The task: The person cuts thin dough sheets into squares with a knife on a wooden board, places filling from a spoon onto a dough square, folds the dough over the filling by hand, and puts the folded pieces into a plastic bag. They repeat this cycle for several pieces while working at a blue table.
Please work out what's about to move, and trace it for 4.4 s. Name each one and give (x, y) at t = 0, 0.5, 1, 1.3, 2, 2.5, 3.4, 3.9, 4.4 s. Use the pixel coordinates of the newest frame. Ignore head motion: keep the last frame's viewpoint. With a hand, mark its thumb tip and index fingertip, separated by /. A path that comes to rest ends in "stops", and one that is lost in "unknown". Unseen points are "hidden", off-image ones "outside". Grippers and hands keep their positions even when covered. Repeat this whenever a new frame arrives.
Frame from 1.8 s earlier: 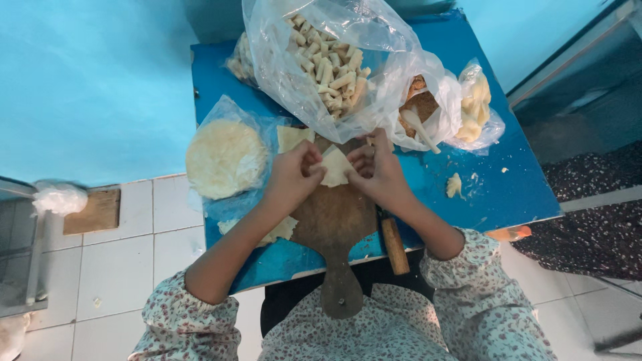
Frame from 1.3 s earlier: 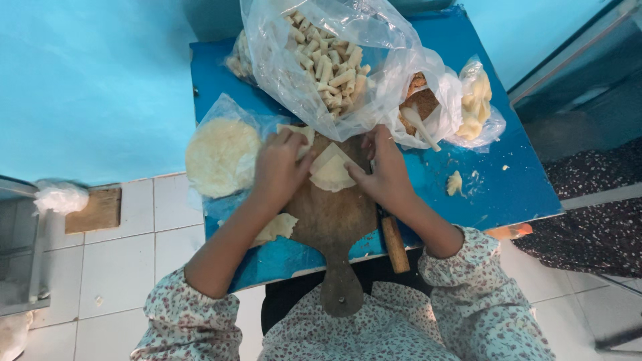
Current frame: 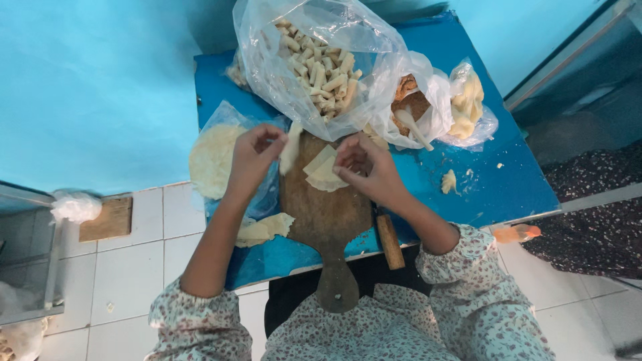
thin pale dough square: (290, 148) (337, 198) (367, 179) (369, 179) (341, 177) stops
thin pale dough square: hidden hidden (320, 176) (317, 177) (312, 179) (308, 181) (333, 182) (340, 200) (345, 203)
left hand: (289, 138)/(288, 138) (331, 203)/(331, 200) (302, 171)/(306, 173) (320, 177)/(314, 167) (336, 180)/(334, 167) (314, 176)/(312, 161) (344, 188)/(338, 161) (338, 197)/(337, 173) (333, 202)/(330, 179)
right hand: (337, 172)/(342, 153) (344, 205)/(362, 178) (387, 179)/(401, 162) (387, 183)/(404, 170) (355, 177)/(361, 143) (353, 183)/(360, 150) (360, 181)/(363, 149) (361, 197)/(369, 178) (443, 195)/(439, 178)

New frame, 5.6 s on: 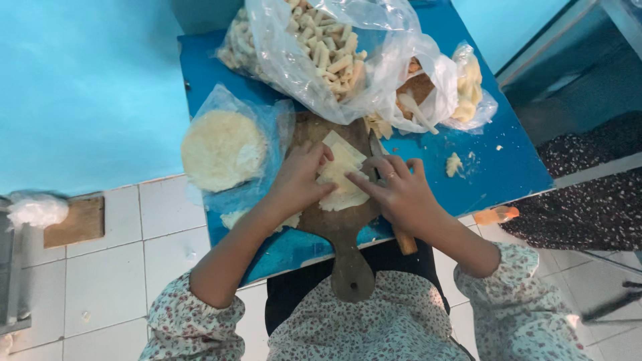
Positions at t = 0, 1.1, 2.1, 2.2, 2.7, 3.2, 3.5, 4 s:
white plastic spoon: (416, 111) (416, 111) (416, 111) (416, 111) (416, 111) (416, 111) (417, 107) (417, 92)
right hand: (381, 194)/(349, 172) (375, 176)/(346, 153) (371, 161)/(339, 134) (370, 159)/(336, 135) (372, 151)/(345, 130) (412, 140)/(418, 98) (424, 127)/(414, 90) (417, 108)/(417, 78)

